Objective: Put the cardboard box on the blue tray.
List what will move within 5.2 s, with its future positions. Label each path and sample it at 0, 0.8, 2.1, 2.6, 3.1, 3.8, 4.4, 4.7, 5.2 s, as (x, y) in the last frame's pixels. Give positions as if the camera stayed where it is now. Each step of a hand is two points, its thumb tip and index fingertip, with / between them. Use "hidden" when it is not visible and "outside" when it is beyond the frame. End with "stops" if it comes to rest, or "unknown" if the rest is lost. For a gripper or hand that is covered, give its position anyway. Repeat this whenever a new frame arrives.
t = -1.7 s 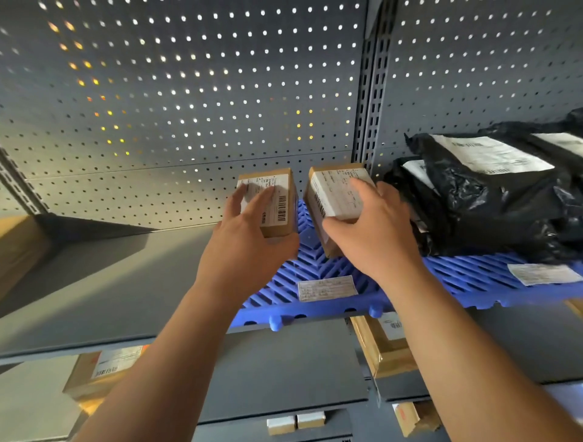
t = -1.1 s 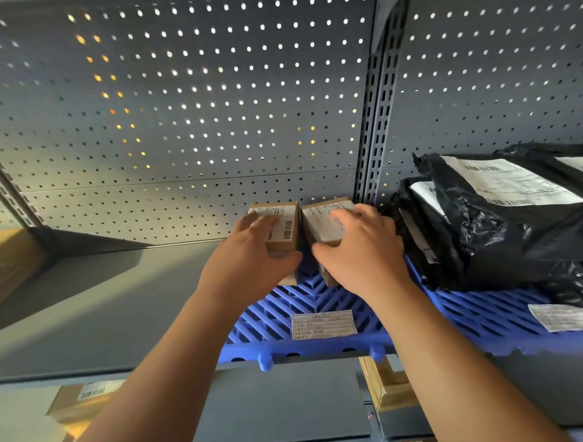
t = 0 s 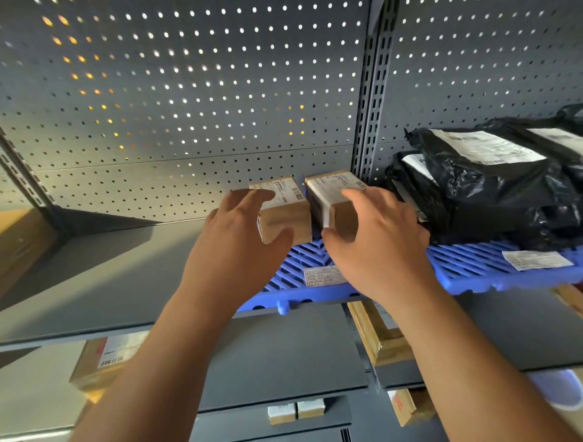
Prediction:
small cardboard box with white label: (281, 414) (281, 414) (281, 414) (281, 414) (282, 400) (283, 414) outside outside outside
small cardboard box with white label: (311, 408) (311, 408) (311, 408) (311, 408) (306, 392) (312, 406) (320, 432) (317, 435) (306, 441)
left hand: (286, 227)/(272, 188) (341, 400)/(314, 353) outside/(277, 441) (291, 438)/(277, 420) (297, 410)/(282, 387) (298, 435)/(286, 409) outside/(280, 439) outside/(267, 438) outside
right hand: (327, 227)/(345, 188) (408, 388)/(414, 322) outside/(320, 433) (307, 431)/(318, 411) (298, 400)/(308, 380) (303, 427)/(312, 402) outside/(320, 425) outside/(316, 425) outside/(307, 425)

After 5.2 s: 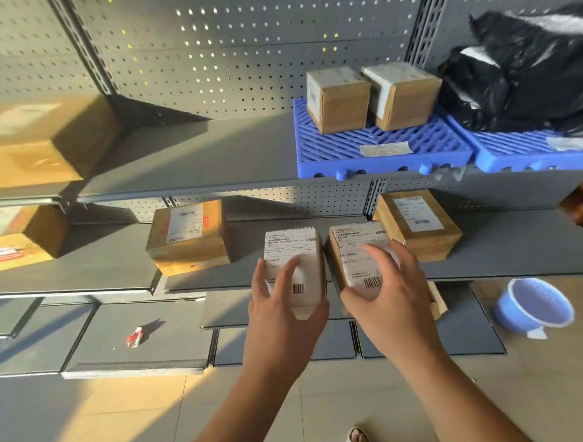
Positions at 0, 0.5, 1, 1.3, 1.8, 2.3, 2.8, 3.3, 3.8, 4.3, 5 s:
small cardboard box with white label: (337, 98) (337, 98) (337, 98) (337, 98) (337, 98) (337, 98) (337, 98) (349, 107) stops
small cardboard box with white label: (401, 94) (401, 94) (401, 94) (401, 94) (401, 94) (401, 94) (401, 94) (408, 102) (404, 104) stops
small cardboard box with white label: (294, 269) (305, 170) (350, 27) (338, 14) (343, 25) (350, 39) (349, 44) stops
small cardboard box with white label: (360, 262) (396, 170) (441, 24) (428, 17) (413, 19) (412, 30) (417, 35) (417, 35) (417, 35) (419, 37) (414, 42)
left hand: (330, 305)/(304, 257) (354, 218)/(322, 158) (393, 67)/(372, 4) (375, 31)/outside (375, 17)/outside outside (356, 9)/outside (353, 100)/(321, 42) (349, 107)/(339, 58) (348, 62)/(333, 40) (345, 68)/(332, 49)
right hand: (347, 291)/(364, 248) (380, 208)/(407, 149) (429, 56)/(451, 5) (423, 23)/outside (405, 3)/outside outside outside (405, 83)/(425, 49) (406, 81)/(430, 46) (435, 36)/(437, 22) (427, 39)/(430, 26)

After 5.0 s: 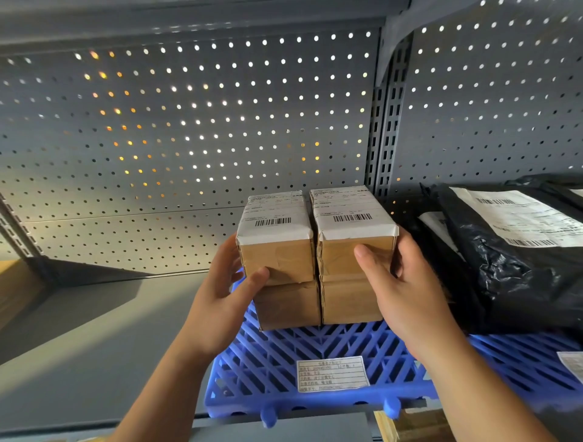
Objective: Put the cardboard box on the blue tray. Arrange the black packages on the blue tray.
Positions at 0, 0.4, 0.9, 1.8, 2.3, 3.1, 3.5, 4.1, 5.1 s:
crinkled black plastic package: (515, 237) (515, 237) (515, 237) (515, 237) (515, 237) (520, 235) (507, 231) (474, 229) (500, 225)
narrow black plastic package: (565, 193) (565, 193) (565, 193) (565, 193) (565, 193) outside outside outside outside
left hand: (265, 272)/(256, 238) (264, 275)/(252, 235) (248, 310)/(225, 251) outside outside/(521, 239) (570, 269)/(511, 224) (560, 242)/(487, 229) (536, 299)/(486, 258) (520, 253)/(512, 221)
right hand: (361, 249)/(366, 224) (361, 250)/(371, 220) (384, 284)/(409, 229) outside outside outside outside outside outside

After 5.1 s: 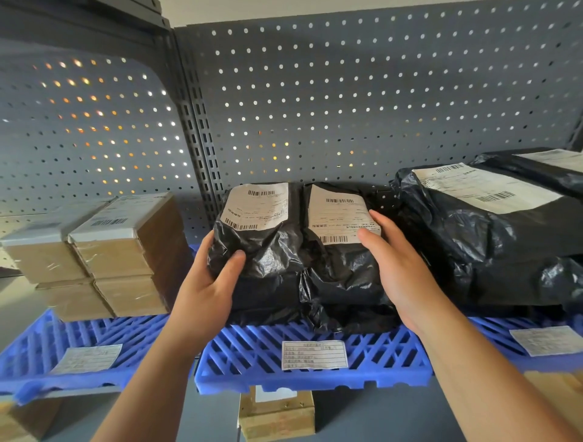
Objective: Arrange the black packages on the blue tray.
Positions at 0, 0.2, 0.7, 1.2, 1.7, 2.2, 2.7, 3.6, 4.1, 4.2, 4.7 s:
boxy black plastic package: (551, 171) (551, 171) (551, 171) (551, 171) (551, 171) (551, 171) (551, 171) (563, 192) (537, 197) (530, 197) (566, 193)
left hand: (239, 253)/(239, 226) (241, 253)/(240, 230) (240, 277)/(228, 258) (279, 331)/(262, 299) (382, 381)/(370, 338) (494, 344)/(484, 302) (539, 227)/(526, 196) (481, 218)/(429, 217) (485, 228)/(432, 223) (488, 228)/(437, 226) (511, 267)/(461, 238)
right hand: (359, 228)/(362, 205) (365, 222)/(362, 205) (384, 237)/(387, 204) (417, 300)/(410, 251) (525, 395)/(506, 315) outside outside outside outside outside outside

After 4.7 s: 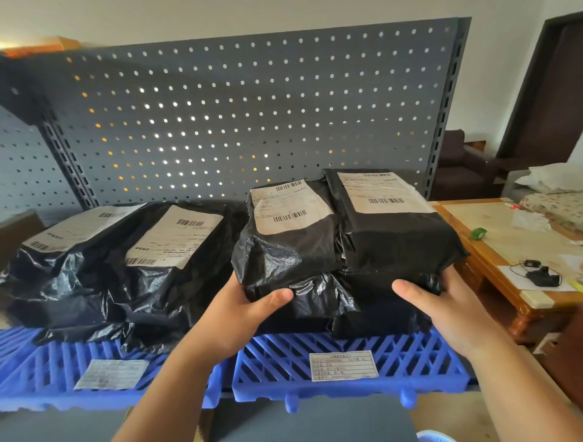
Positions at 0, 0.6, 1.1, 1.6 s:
left hand: (292, 292)/(277, 260) (276, 247)/(264, 198) (261, 250)/(270, 216) (281, 289)/(265, 245)
right hand: (395, 285)/(402, 250) (413, 237)/(422, 190) (407, 239)/(419, 197) (418, 264)/(429, 226)

